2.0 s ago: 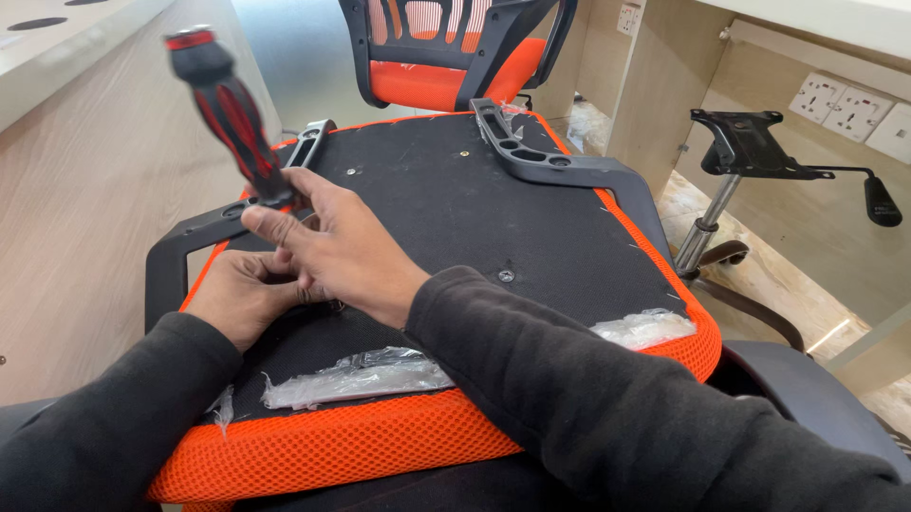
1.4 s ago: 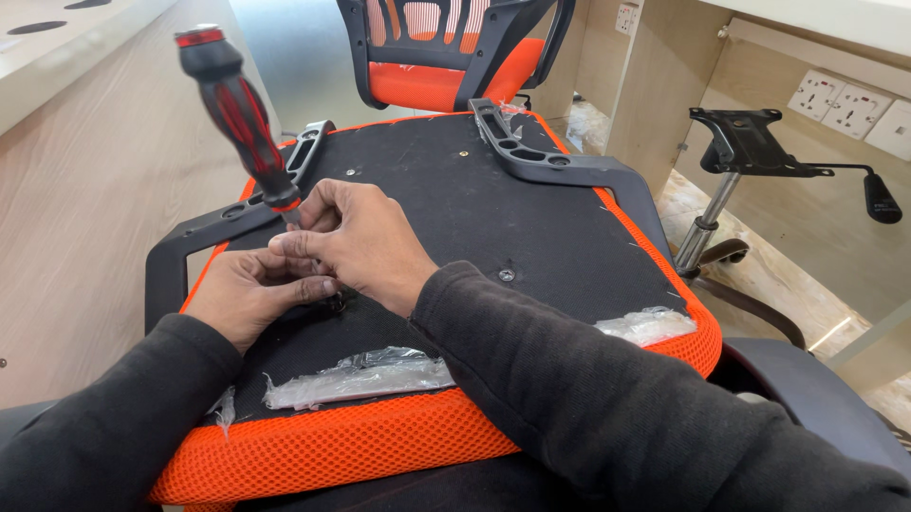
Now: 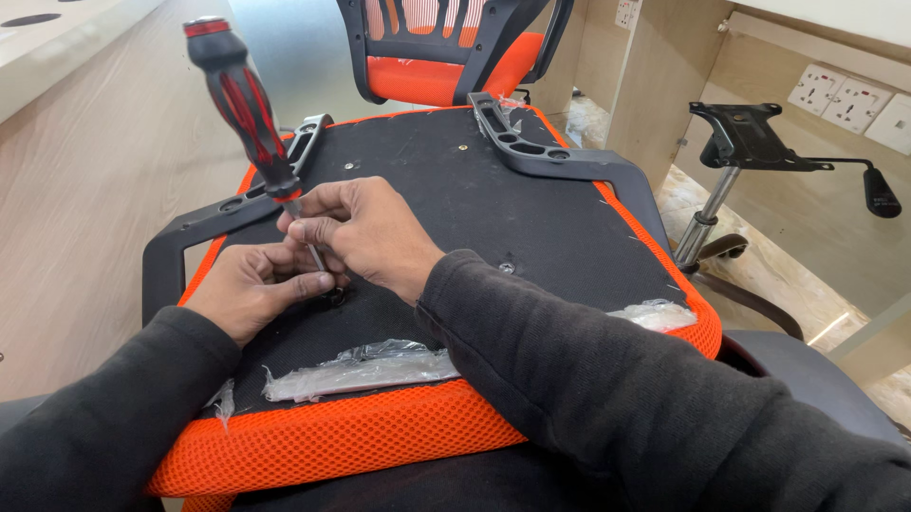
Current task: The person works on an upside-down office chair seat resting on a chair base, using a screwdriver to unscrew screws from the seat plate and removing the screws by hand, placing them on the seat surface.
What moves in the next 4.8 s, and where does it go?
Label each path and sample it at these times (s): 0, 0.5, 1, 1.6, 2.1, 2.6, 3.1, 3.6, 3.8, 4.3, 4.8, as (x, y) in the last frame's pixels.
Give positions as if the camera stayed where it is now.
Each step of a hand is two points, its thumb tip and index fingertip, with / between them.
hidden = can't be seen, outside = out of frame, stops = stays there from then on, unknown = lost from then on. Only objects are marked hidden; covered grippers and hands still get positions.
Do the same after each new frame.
right hand: (296, 227)/(290, 222) (296, 237)/(303, 231) (298, 233)/(291, 231) (291, 233)/(284, 233) (299, 243)/(308, 236) (293, 239)/(283, 234) (302, 234)/(300, 228) (299, 241)/(303, 233) (298, 231)/(290, 226) (298, 239)/(301, 230) (284, 233)/(280, 215)

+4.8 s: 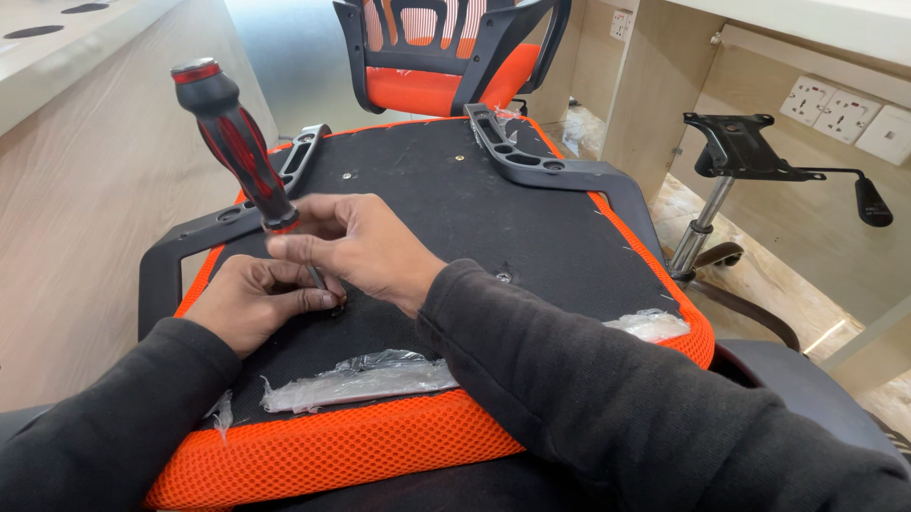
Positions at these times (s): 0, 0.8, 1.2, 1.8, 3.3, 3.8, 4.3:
red and black screwdriver: (265, 189) (263, 187) (271, 181) (399, 105) (511, 138) stops
long black screw: (336, 307) (336, 307) (335, 306) (354, 247) hidden hidden hidden
left hand: (328, 301)/(337, 296) (325, 300)/(337, 292) (326, 299)/(340, 292) (327, 263)/(332, 227) (455, 239)/(479, 239) (478, 264)/(481, 260) (479, 263)/(482, 257)
right hand: (284, 245)/(280, 227) (273, 214)/(255, 208) (275, 218)/(267, 204) (396, 119)/(380, 121) (480, 128)/(485, 158) (481, 127)/(496, 169) (485, 122)/(490, 182)

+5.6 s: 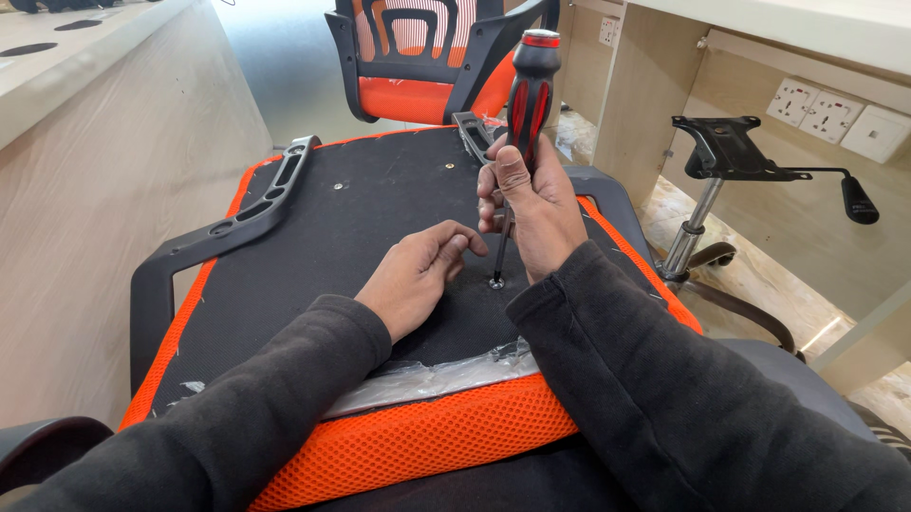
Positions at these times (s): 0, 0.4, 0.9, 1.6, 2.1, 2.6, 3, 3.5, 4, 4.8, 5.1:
red and black screwdriver: (521, 151) (492, 148) (475, 152) (496, 150) (490, 158) (476, 155) (490, 153) (494, 154) (492, 153) (504, 152) (506, 152)
left hand: (468, 238)/(482, 254) (501, 262)/(503, 254) (494, 265)/(499, 260) (497, 271)/(497, 267) (503, 276)/(488, 271) (506, 285)/(498, 269) (505, 276)/(501, 262) (501, 276)/(496, 263) (501, 274)/(494, 264) (496, 273)/(493, 260) (496, 266)/(504, 251)
right hand: (507, 147)/(493, 158) (499, 156)/(480, 179) (479, 171)/(462, 177) (498, 156)/(481, 184) (517, 150)/(475, 177) (490, 168)/(466, 176) (507, 164)/(473, 174) (486, 216)/(488, 200) (490, 217)/(492, 204) (485, 216)/(482, 211) (497, 213)/(488, 212)

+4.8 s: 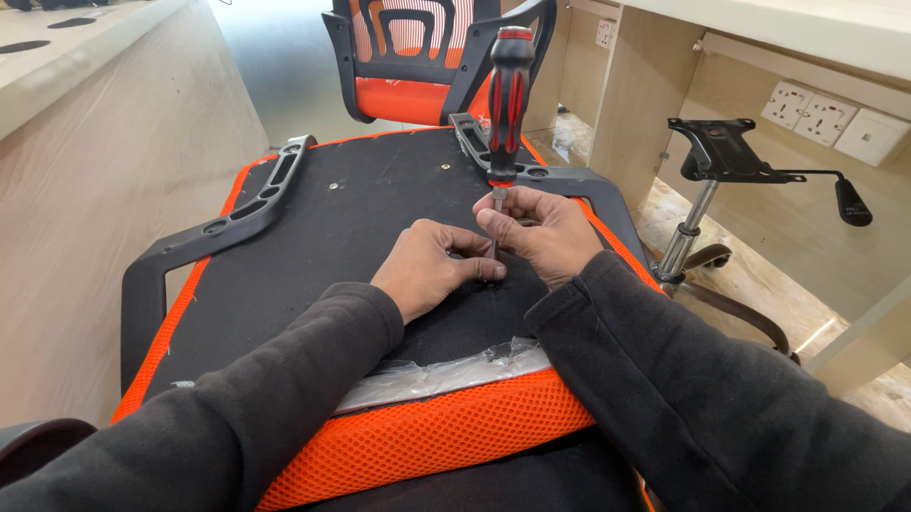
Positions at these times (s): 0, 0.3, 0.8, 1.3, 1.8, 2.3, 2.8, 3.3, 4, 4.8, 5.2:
right hand: (485, 216)/(482, 211) (497, 213)/(487, 212) (498, 209)/(490, 208) (499, 208)/(491, 204) (500, 204)/(484, 202) (496, 205)/(485, 207) (495, 206)/(486, 206) stops

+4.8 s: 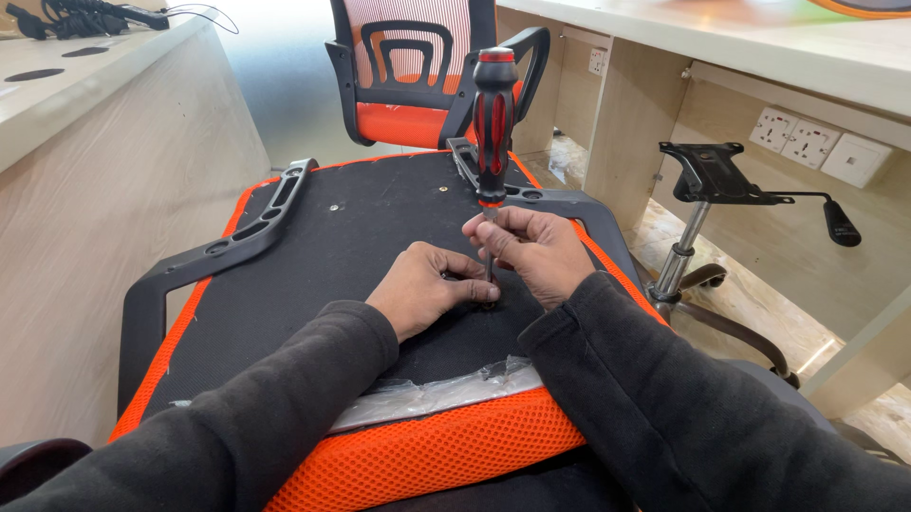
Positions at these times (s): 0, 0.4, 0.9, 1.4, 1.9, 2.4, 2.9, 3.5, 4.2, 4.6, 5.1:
left hand: (492, 294)/(491, 285) (495, 289)/(504, 275) (498, 292)/(493, 286) (493, 296)/(488, 282) (495, 298)/(492, 287) (495, 293)/(490, 281) (494, 289)/(494, 276) (493, 287)/(492, 279) (493, 288)/(491, 281) (494, 273)/(500, 265) (491, 275)/(498, 266)
right hand: (483, 232)/(474, 234) (486, 236)/(477, 231) (485, 235)/(478, 231) (489, 234)/(494, 221) (484, 232)/(489, 221) (486, 228)/(492, 223) (484, 230)/(492, 220) (476, 233)/(482, 224) (481, 230)/(483, 222) (477, 233)/(473, 225) (484, 227)/(475, 222)

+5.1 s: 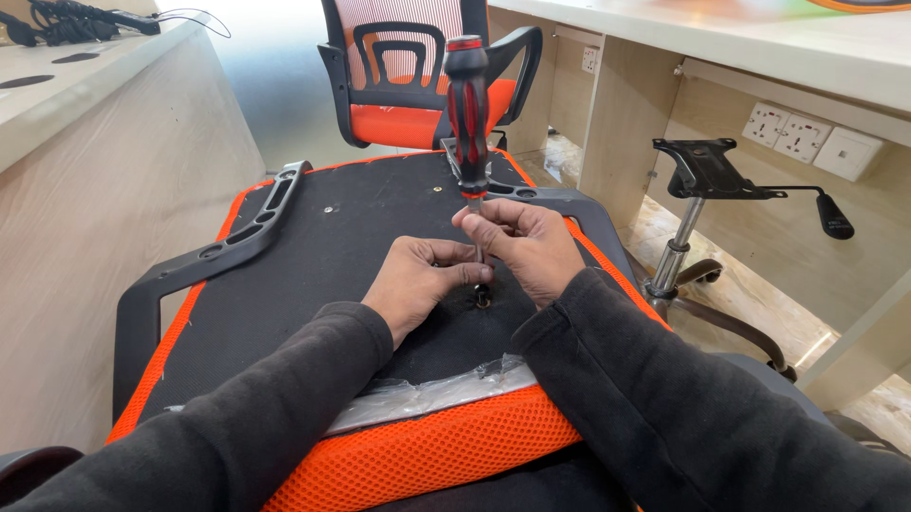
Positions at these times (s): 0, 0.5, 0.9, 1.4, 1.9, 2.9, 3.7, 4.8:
left hand: (483, 273)/(491, 264) (485, 275)/(495, 268) (484, 275)/(487, 261) (484, 272)/(489, 259) (485, 275)/(488, 265) (485, 274)/(492, 265) (488, 273)/(495, 268) (495, 306)/(483, 285)

